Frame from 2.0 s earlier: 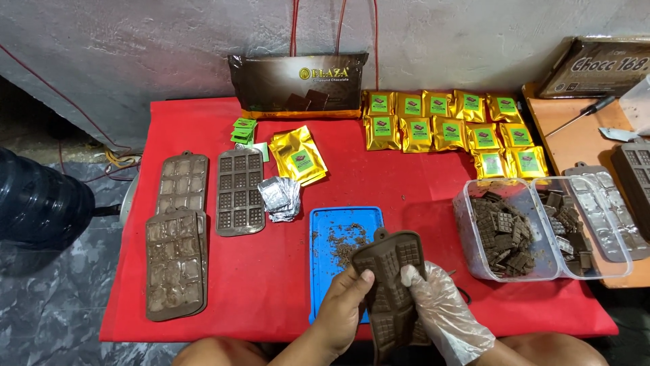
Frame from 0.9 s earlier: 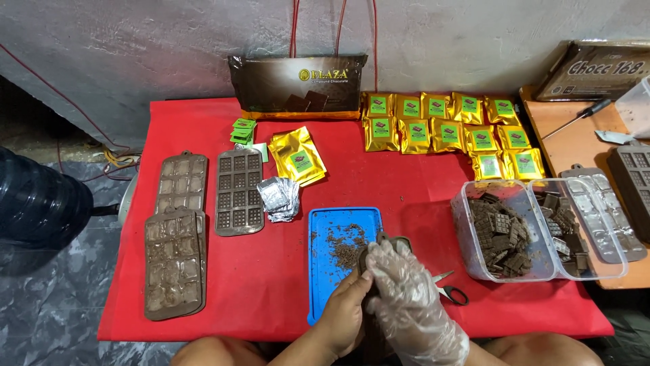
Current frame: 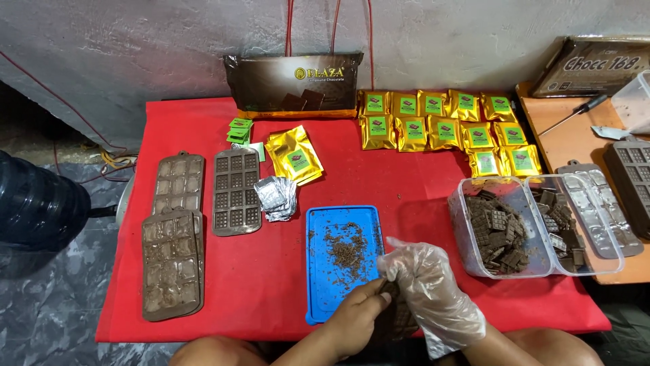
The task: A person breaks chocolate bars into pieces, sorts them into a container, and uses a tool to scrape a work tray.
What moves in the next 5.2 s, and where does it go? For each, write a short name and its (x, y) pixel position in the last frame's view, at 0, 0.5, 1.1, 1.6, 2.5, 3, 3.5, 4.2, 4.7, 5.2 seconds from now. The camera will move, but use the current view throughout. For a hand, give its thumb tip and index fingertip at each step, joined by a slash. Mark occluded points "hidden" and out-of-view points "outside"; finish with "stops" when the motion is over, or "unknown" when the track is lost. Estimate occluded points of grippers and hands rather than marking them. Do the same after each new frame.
brown silicone chocolate mold: (392, 303) (382, 307) (383, 288) (384, 292) (381, 275) (374, 272) (385, 266) (390, 263) (383, 265) (375, 260)
left hand: (390, 295)/(408, 286) (371, 270)/(394, 268) (363, 263)/(389, 261) (373, 269)/(398, 267) (349, 256)/(374, 249) (337, 249)/(364, 241) (369, 267)/(389, 263) (383, 282)/(394, 288) (365, 267)/(382, 255) (349, 255)/(364, 237)
right hand: (389, 268)/(387, 270) (372, 267)/(381, 235) (377, 253)/(394, 227) (380, 257)/(405, 223) (399, 249)/(399, 226) (394, 251)/(387, 226) (386, 245)/(386, 225) (379, 252)/(407, 212) (364, 272)/(407, 209) (397, 254)/(411, 217)

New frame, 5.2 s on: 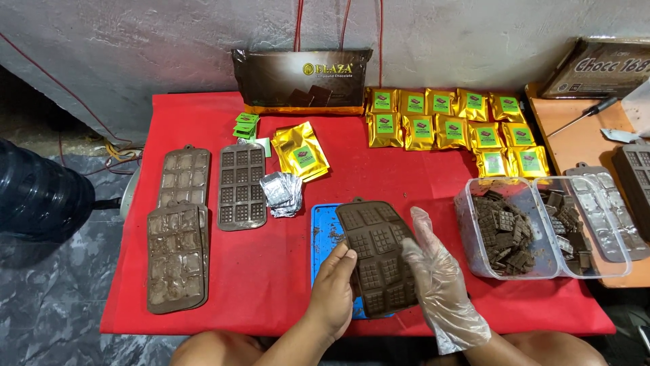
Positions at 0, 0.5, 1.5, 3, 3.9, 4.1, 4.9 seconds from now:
left hand: (353, 251)/(369, 234) (360, 250)/(376, 236) (381, 272)/(380, 245) (382, 275)/(384, 258) (347, 247)/(356, 227) (347, 253)/(353, 225) (346, 254)/(351, 225)
right hand: (402, 251)/(417, 214) (411, 251)/(413, 220) (390, 268)/(400, 226) (390, 273)/(397, 237) (399, 279)/(396, 229) (393, 276)/(399, 230) (397, 278)/(401, 226)

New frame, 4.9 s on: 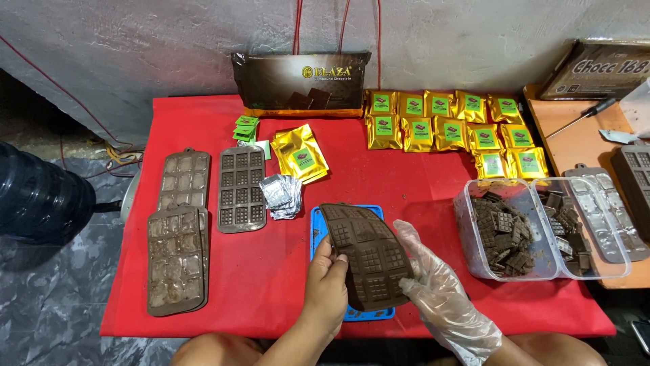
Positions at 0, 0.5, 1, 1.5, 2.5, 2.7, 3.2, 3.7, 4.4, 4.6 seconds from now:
brown silicone chocolate mold: (369, 255) (378, 264) (388, 254) (356, 253) (376, 262) (377, 262) (382, 271) (378, 268) (373, 267) (389, 247)
left hand: (345, 256)/(351, 227) (352, 260)/(364, 235) (381, 277)/(360, 234) (355, 263)/(370, 246) (367, 263)/(370, 244) (367, 265)/(369, 239) (372, 271)/(376, 250) (369, 267)/(372, 244) (361, 266)/(341, 219) (369, 268)/(340, 221)
right hand: (396, 280)/(400, 228) (397, 283)/(396, 229) (401, 290)/(402, 244) (374, 308)/(375, 254) (382, 271)/(374, 254) (381, 274)/(377, 255) (390, 265)/(381, 251) (381, 273)/(376, 255) (382, 270)/(377, 236) (405, 250)/(407, 227)

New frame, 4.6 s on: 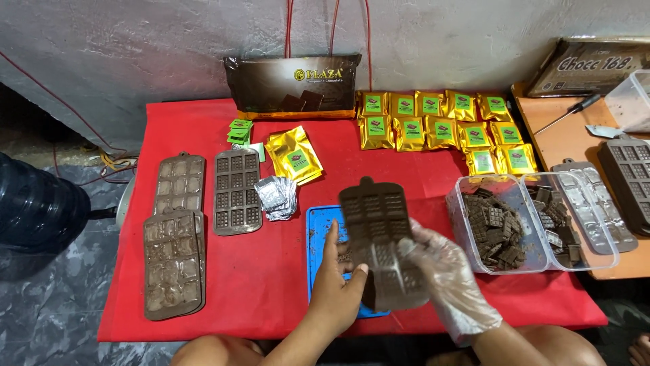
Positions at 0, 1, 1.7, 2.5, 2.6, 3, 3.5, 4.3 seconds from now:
brown silicone chocolate mold: (382, 245) (370, 251) (353, 246) (212, 181) (211, 183) (226, 192) (230, 188) (233, 193)
left hand: (363, 266)/(333, 220) (355, 255)/(360, 239) (339, 247)/(343, 227) (188, 183)/(197, 170) (191, 180)/(201, 171) (212, 196)/(213, 185) (234, 199)/(206, 172) (337, 288)/(326, 258)
right hand: (398, 247)/(399, 225) (385, 254)/(382, 237) (450, 206)/(432, 192) (445, 247)/(424, 234) unknown

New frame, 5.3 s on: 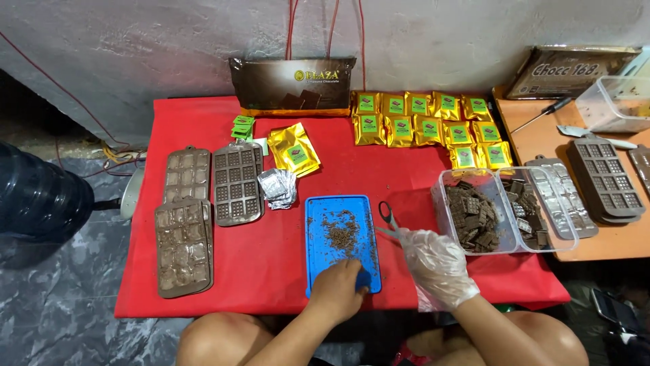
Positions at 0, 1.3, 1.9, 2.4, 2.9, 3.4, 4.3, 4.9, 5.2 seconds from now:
black-handled scissors: (395, 228) (370, 234) (378, 246) (384, 267) (378, 265) (385, 254) (357, 205) (347, 194) (337, 190)
left hand: (364, 288)/(359, 273) (365, 292)/(359, 281) (361, 291)/(360, 284) (363, 291)/(359, 283) (364, 292)/(360, 284) (358, 275)/(349, 269) (303, 242)/(302, 242) (296, 240)/(304, 240) (298, 237)/(304, 239)
right hand: (409, 239)/(410, 234) (395, 236)/(396, 256) (396, 259)/(413, 264) (401, 293)/(407, 268) (390, 286)/(395, 264) (385, 274)/(394, 274) (361, 217)/(366, 211) (354, 202)/(354, 201) (344, 196)/(344, 200)

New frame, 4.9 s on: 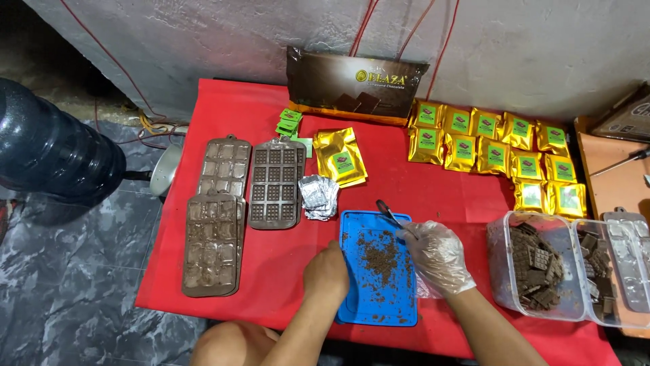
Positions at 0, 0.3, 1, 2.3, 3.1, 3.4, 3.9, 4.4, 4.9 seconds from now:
black-handled scissors: (395, 221) (385, 214) (362, 229) (368, 225) (399, 227) (382, 237) (362, 212) (371, 240) (404, 247)
right hand: (401, 230)/(400, 227) (392, 222)/(389, 224) (369, 229)/(367, 234) (374, 229)/(371, 231) (405, 237)/(407, 245) (395, 240)/(392, 238) (374, 221)/(371, 226) (385, 245)/(381, 247) (419, 256)/(415, 249)

